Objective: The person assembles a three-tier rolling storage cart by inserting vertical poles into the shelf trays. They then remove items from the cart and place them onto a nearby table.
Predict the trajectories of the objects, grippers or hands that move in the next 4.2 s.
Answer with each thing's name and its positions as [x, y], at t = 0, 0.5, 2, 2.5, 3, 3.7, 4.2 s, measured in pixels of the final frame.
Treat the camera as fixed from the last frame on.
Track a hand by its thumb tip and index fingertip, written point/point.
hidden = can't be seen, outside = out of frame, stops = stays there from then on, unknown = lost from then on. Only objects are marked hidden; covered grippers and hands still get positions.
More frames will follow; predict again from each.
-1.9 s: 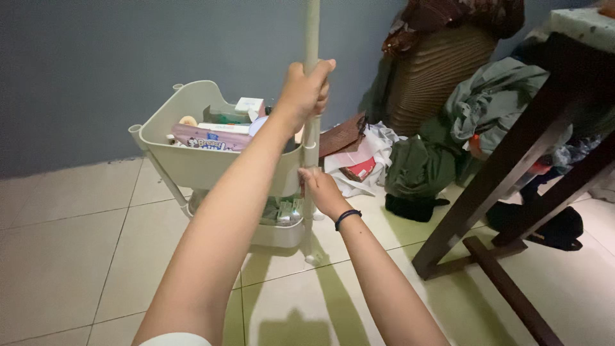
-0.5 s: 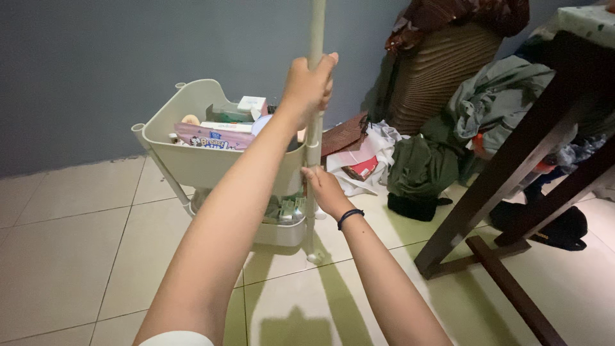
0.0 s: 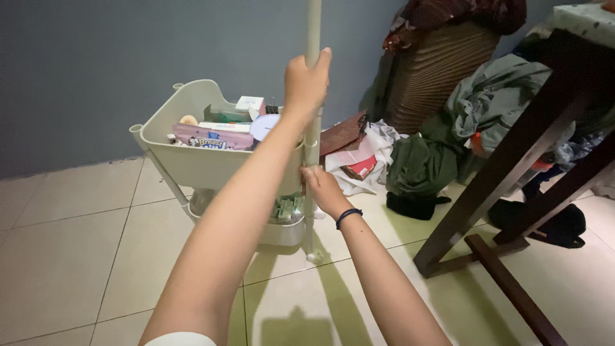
cream plastic pole: [313, 54] [307, 54] [264, 98] [253, 69] [225, 90] outside hidden
left hand: [327, 50]/[325, 75] [317, 40]/[317, 68] [245, 72]/[262, 91] [198, 56]/[216, 75] [113, 83]/[97, 96] [474, 185]/[394, 177] unknown
right hand: [305, 170]/[302, 174] [304, 170]/[299, 174] [334, 109]/[332, 109] [326, 59]/[325, 68] [352, 64]/[351, 72] outside unknown

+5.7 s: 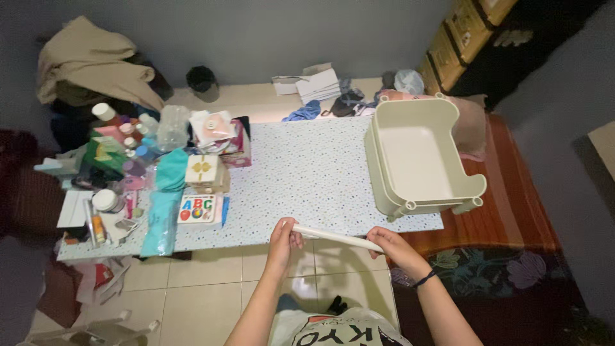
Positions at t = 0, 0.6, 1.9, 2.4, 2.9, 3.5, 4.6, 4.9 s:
cream plastic pole: [337, 237] [364, 243] [394, 213] [397, 218] [397, 215] [398, 207] hidden hidden
left hand: [290, 221]/[298, 225] [325, 198]/[331, 208] [339, 192]/[346, 196] [341, 193]/[348, 195] [334, 195]/[341, 197] [331, 208]/[338, 211] [247, 308]/[254, 303] outside
right hand: [371, 236]/[368, 244] [371, 244]/[364, 251] [391, 221]/[400, 218] [397, 229]/[398, 234] [393, 227]/[398, 216] [382, 212]/[375, 198] [306, 266]/[300, 264] [254, 323]/[249, 320]

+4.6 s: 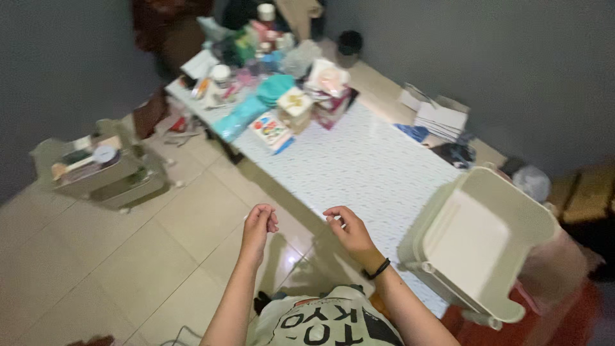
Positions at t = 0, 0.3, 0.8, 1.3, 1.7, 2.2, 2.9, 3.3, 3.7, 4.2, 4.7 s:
left hand: [267, 210]/[274, 212] [192, 226]/[201, 227] [96, 263]/[107, 261] [41, 261]/[51, 258] [25, 214]/[38, 213] [29, 191]/[41, 190] [13, 179]/[25, 179] [39, 178]/[46, 181] [83, 195]/[81, 195] [109, 192]/[104, 193] [109, 191]/[110, 190]
right hand: [328, 219]/[326, 215] [264, 220]/[263, 218] [176, 231]/[177, 229] [134, 217]/[134, 214] [104, 176]/[107, 175] [100, 151]/[104, 151] [95, 153]/[98, 151] [102, 155]/[103, 151] [118, 160]/[116, 153] [129, 167]/[128, 162] [142, 170]/[137, 167]

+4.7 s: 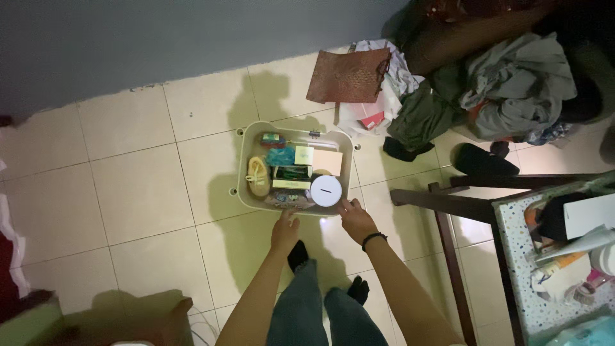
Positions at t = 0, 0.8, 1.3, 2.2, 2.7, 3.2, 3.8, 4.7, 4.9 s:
cream rolling storage cart: [294, 170] [299, 191] [293, 201] [301, 220] [319, 230] [319, 230] [321, 235] stops
lavender cylindrical coin bank: [326, 190] [326, 190] [326, 190] [326, 190] [326, 190] [326, 190] [326, 190] [283, 223] [282, 227]
left hand: [297, 220]/[294, 211] [302, 248]/[279, 230] [305, 266]/[278, 254] [263, 269]/[241, 253] [293, 273]/[262, 258] [266, 264]/[258, 239] [276, 250]/[266, 230] [288, 241]/[282, 205] [289, 246]/[278, 210]
right hand: [348, 221]/[343, 210] [334, 267]/[322, 249] [358, 239]/[351, 220] [318, 304]/[314, 288] [346, 272]/[350, 256] [363, 278]/[364, 263] [350, 273]/[347, 260] [327, 268]/[324, 256] [329, 271]/[325, 258]

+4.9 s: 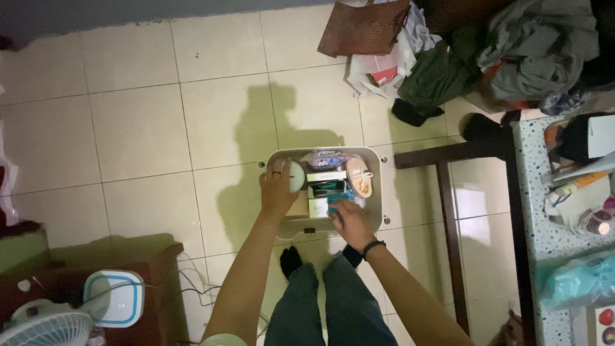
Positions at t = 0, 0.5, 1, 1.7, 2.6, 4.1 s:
lavender cylindrical coin bank: [291, 176] [287, 192] [290, 225] [333, 299] outside outside
left hand: [297, 196]/[288, 160] [294, 210]/[283, 176] [300, 237]/[278, 201] [326, 297]/[315, 247] outside outside
right hand: [335, 218]/[332, 206] [333, 222]/[329, 210] [327, 237]/[328, 209] [341, 288]/[352, 252] outside outside

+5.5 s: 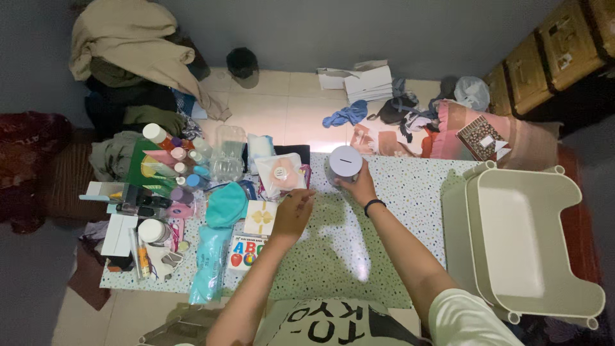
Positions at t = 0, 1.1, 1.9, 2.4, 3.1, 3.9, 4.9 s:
lavender cylindrical coin bank: [344, 165] [336, 148] stops
stacked cream shelf trays: [524, 242] [524, 242] [524, 242] [515, 212] [500, 198] stops
left hand: [311, 202]/[312, 194] [314, 209]/[315, 201] [342, 224]/[345, 219] [360, 234]/[362, 228] [351, 240]/[353, 235] [289, 279]/[292, 271] outside
right hand: [336, 182]/[357, 157] [350, 195]/[370, 173] [440, 230]/[465, 205] [453, 232]/[465, 226] [430, 231]/[446, 210] [342, 267]/[337, 242] outside

